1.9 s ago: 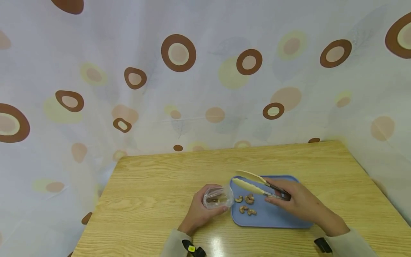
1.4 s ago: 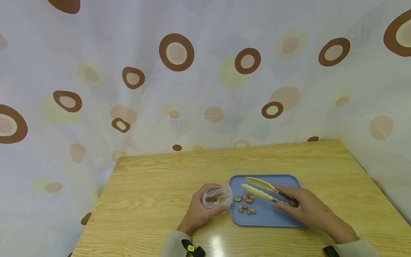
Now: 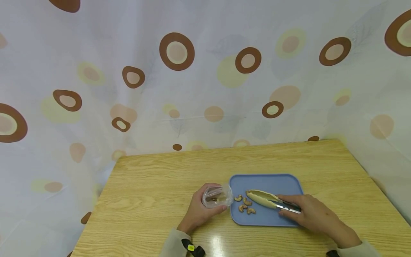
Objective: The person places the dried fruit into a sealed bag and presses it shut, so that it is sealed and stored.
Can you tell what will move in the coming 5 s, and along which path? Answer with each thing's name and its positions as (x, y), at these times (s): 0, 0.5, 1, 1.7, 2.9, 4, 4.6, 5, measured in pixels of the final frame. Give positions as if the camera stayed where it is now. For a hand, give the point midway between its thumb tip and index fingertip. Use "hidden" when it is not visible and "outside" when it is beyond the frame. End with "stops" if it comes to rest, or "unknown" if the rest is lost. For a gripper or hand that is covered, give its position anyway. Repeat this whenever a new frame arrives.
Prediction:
cream-tipped metal tongs: (274, 201) (275, 200) (273, 198) (260, 196) (240, 200) (260, 197) (265, 203) (270, 204)
cashew nut: (249, 193) (249, 190) (247, 186) (231, 184) (212, 192) hidden hidden hidden
right hand: (279, 202) (278, 201) (277, 198) (266, 196) (247, 199) (264, 197) (270, 202) (274, 204)

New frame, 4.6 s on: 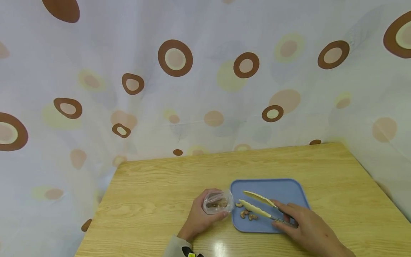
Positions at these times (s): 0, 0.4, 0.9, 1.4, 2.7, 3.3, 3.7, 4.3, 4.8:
cream-tipped metal tongs: (267, 208) (272, 210) (274, 211) (275, 214) (274, 214) (272, 211) (265, 207) (255, 206) (245, 206)
cashew nut: (249, 209) (249, 209) (249, 209) hidden (246, 203) (244, 199) (236, 195) (226, 196) (217, 197)
right hand: (272, 208) (276, 210) (278, 210) (278, 213) (278, 214) (277, 210) (271, 206) (260, 205) (252, 205)

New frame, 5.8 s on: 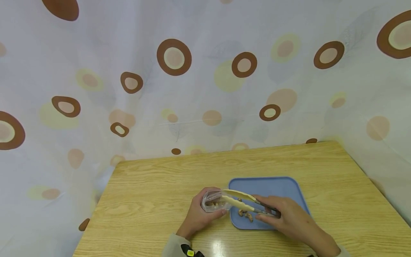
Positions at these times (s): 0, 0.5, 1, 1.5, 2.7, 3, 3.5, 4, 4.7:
cream-tipped metal tongs: (250, 203) (257, 206) (264, 212) (267, 216) (270, 222) (270, 221) (271, 215) (267, 211) (260, 205)
cashew nut: (250, 217) (250, 217) (250, 217) hidden (245, 211) (244, 210) (245, 204) (240, 201) (233, 196)
right hand: (256, 202) (261, 205) (268, 210) (272, 216) (275, 221) (275, 220) (275, 215) (271, 211) (264, 205)

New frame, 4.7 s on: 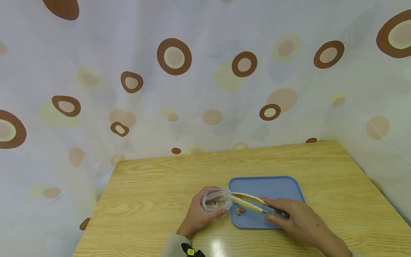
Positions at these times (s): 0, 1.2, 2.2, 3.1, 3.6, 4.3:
cream-tipped metal tongs: (259, 204) (242, 200) (240, 199) (258, 197) (263, 203) (263, 204)
cashew nut: (232, 195) (216, 192) hidden hidden hidden hidden
right hand: (264, 204) (248, 199) (244, 198) (261, 198) (265, 200) (263, 202)

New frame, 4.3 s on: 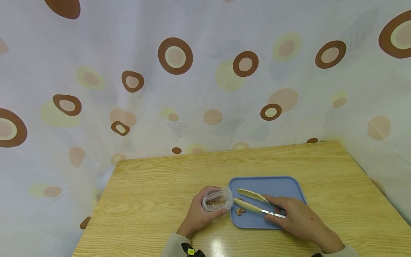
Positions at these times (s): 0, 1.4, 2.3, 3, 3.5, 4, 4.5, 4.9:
cream-tipped metal tongs: (263, 204) (264, 205) (260, 199) (249, 199) (242, 200) (238, 201) (241, 201) (249, 199)
cashew nut: hidden (239, 195) (233, 189) (223, 190) (216, 192) hidden hidden hidden
right hand: (264, 202) (266, 204) (263, 198) (255, 198) (248, 199) (243, 200) (246, 200) (254, 198)

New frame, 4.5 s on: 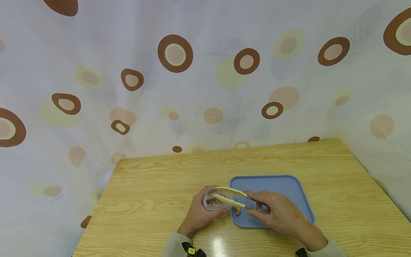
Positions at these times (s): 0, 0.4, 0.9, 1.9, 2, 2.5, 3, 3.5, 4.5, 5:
cream-tipped metal tongs: (241, 200) (250, 199) (258, 198) (264, 207) (264, 207) (263, 211) (262, 214) (261, 217) (265, 213) (263, 206)
cashew nut: (237, 211) (237, 211) (237, 211) (237, 211) (237, 211) (237, 211) (237, 211) (236, 211) (239, 204) (238, 195)
right hand: (247, 199) (255, 197) (262, 197) (267, 205) (267, 205) (266, 210) (266, 213) (267, 216) (268, 211) (267, 204)

